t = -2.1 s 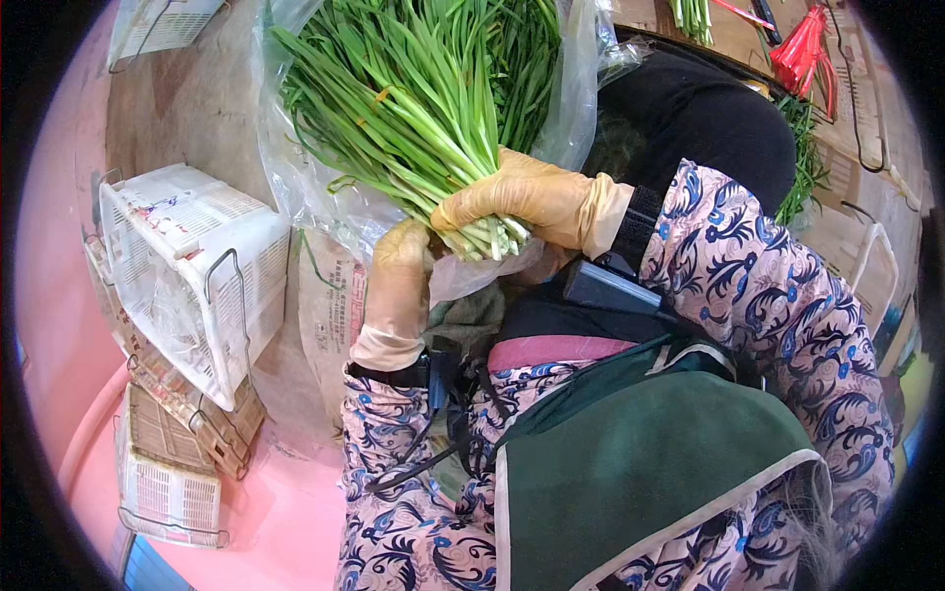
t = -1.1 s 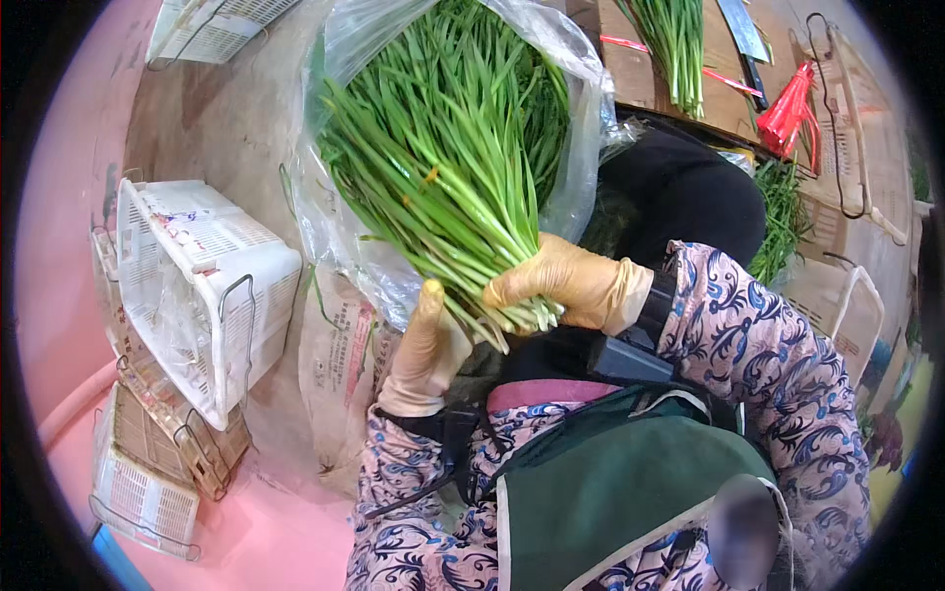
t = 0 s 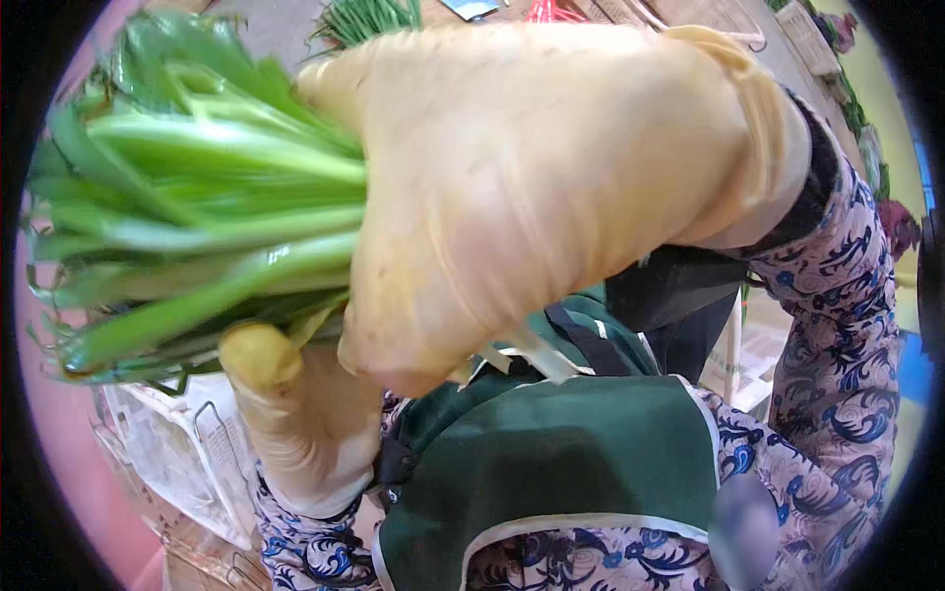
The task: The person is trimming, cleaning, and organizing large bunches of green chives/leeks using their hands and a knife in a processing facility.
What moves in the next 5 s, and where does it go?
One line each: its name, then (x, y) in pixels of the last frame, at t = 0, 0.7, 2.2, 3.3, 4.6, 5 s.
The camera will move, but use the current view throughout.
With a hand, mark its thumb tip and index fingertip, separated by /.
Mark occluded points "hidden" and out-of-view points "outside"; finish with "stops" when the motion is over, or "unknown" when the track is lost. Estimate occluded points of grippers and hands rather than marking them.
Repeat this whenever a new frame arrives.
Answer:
large bunch of green chives: (236, 214) (596, 76) (561, 140) (538, 146) (554, 91) (615, 64)
left hand: (218, 361)/(269, 233) (637, 158)/(647, 165) (540, 176)/(570, 192) (504, 164)/(538, 176) (535, 69)/(557, 93) (604, 75)/(598, 68)
right hand: (436, 354)/(354, 268) (619, 198)/(605, 181) (557, 171)/(560, 247) (605, 179)/(574, 124) (544, 141)/(526, 64) (601, 92)/(615, 28)

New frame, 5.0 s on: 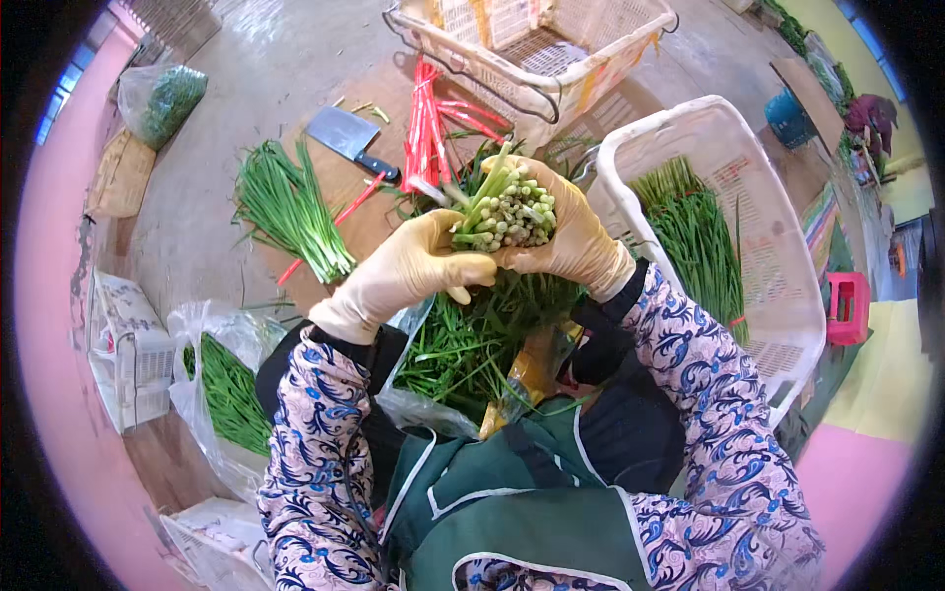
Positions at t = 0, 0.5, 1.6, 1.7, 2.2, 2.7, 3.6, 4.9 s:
large bunch of green chives: (505, 222) (499, 232) (489, 228) (488, 235) (486, 177) (488, 256) (500, 254) (471, 277)
left hand: (489, 259)/(492, 227) (494, 267)/(471, 221) (505, 265)/(457, 191) (505, 271)/(461, 192) (502, 227)/(444, 114) (481, 150)/(456, 98) (513, 252)/(473, 174) (502, 303)/(427, 182)
right hand: (499, 261)/(497, 168) (489, 269)/(487, 180) (479, 268)/(474, 163) (475, 286)/(467, 166) (457, 162)/(444, 67) (489, 190)/(481, 83) (481, 235)/(516, 107) (459, 281)/(469, 194)

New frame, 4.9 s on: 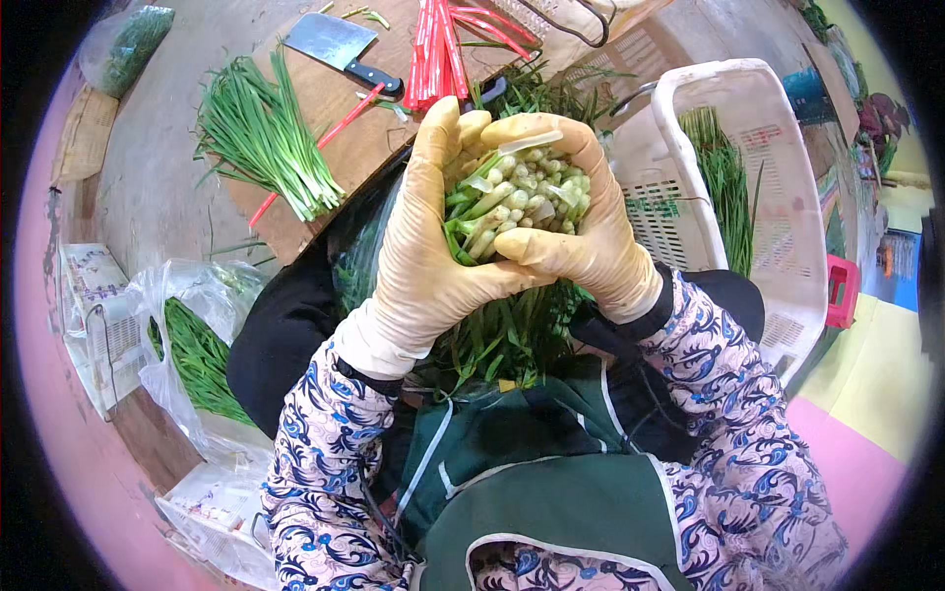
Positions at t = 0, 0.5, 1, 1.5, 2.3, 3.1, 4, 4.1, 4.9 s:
large bunch of green chives: (514, 244) (518, 254) (514, 256) (514, 269) (511, 285) (501, 270) (506, 273) (504, 282) (534, 214)
left hand: (545, 273)/(451, 104) (539, 262)/(473, 110) (528, 257)/(477, 133) (544, 266)/(480, 133) (548, 240)/(504, 128) (524, 238)/(479, 112) (527, 253)/(509, 186) (528, 259)/(510, 189) (384, 212)/(364, 156)
right hand: (504, 253)/(519, 128) (491, 219)/(514, 132) (480, 233)/(505, 130) (491, 273)/(529, 66) (506, 177)/(489, 145) (471, 196)/(480, 153) (467, 221)/(481, 179) (471, 210)/(484, 173) outside

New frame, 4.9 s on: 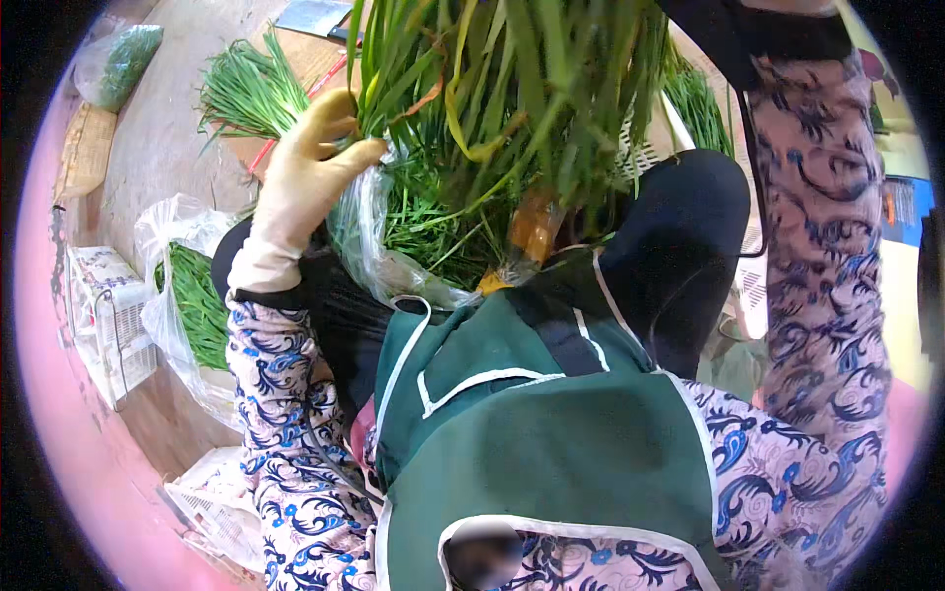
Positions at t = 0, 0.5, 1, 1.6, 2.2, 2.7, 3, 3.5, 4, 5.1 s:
large bunch of green chives: (509, 74) (422, 99) (380, 115) (470, 159) (438, 147) (486, 169) (452, 150) (470, 163) (483, 163) (495, 158)
left hand: (373, 140)/(354, 91) (209, 86)/(212, 56) (220, 44)/(258, 26) (451, 34)/(425, 23) (526, 101)/(499, 42) (474, 75)/(462, 54) (514, 80)/(509, 47) (417, 118)/(399, 109) (537, 122)/(479, 53) (521, 122)/(467, 70)

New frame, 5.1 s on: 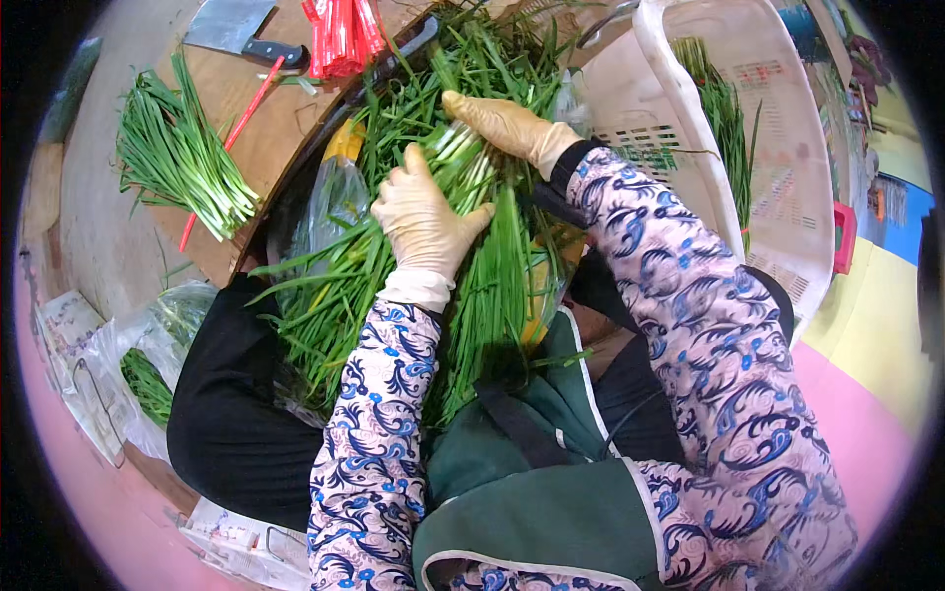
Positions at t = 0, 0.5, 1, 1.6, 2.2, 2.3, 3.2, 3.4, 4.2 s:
left hand: (488, 206)/(419, 142) (474, 186)/(417, 143) (473, 188)/(414, 139) (443, 183)/(413, 128) (459, 189)/(415, 132) (462, 191)/(419, 133) (467, 192)/(418, 131) (472, 189)/(419, 129) (495, 196)/(425, 128)
right hand: (472, 71)/(461, 85) (506, 139)/(513, 144) (493, 143)/(511, 130) (522, 132)/(528, 149) (482, 105)/(479, 100) (482, 117)/(478, 109) (460, 129)/(477, 129) (460, 127)/(477, 126) (464, 100)/(472, 114)

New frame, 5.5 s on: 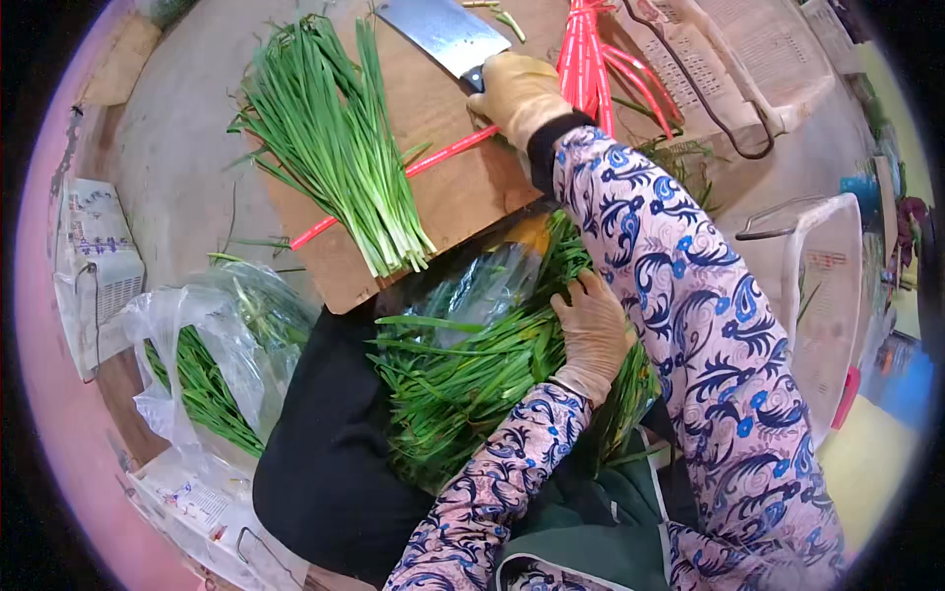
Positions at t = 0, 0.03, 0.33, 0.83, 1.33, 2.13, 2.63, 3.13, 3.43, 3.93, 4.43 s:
large bunch of green chives: (509, 355) (516, 352) (551, 358) (565, 347) (560, 350) (540, 345) (536, 354) (541, 359) (545, 355) (552, 354) (540, 360)
cleaver with black handle: (450, 38) (458, 36) (577, 101) (777, 315) (801, 381) (683, 338) (681, 329) (648, 303) (613, 273) (617, 279) (607, 280)
left hand: (617, 322)/(588, 278) (620, 324)/(590, 278) (635, 322)/(600, 258) (603, 305)/(552, 251) (620, 294)/(555, 233) (573, 310)/(535, 252) (572, 307)/(540, 257) (575, 311)/(550, 271) (579, 314)/(555, 278) (579, 307)/(557, 277) (571, 318)/(553, 288)
right hand: (486, 99)/(500, 85) (490, 96)/(500, 85) (487, 11)/(497, 12) (740, 306)/(733, 303) (760, 330)/(748, 314) (672, 355)/(666, 325) (683, 355)/(680, 332) (665, 326)/(667, 322) (623, 300)/(633, 301) (621, 302)/(630, 305) (613, 311)/(617, 314)

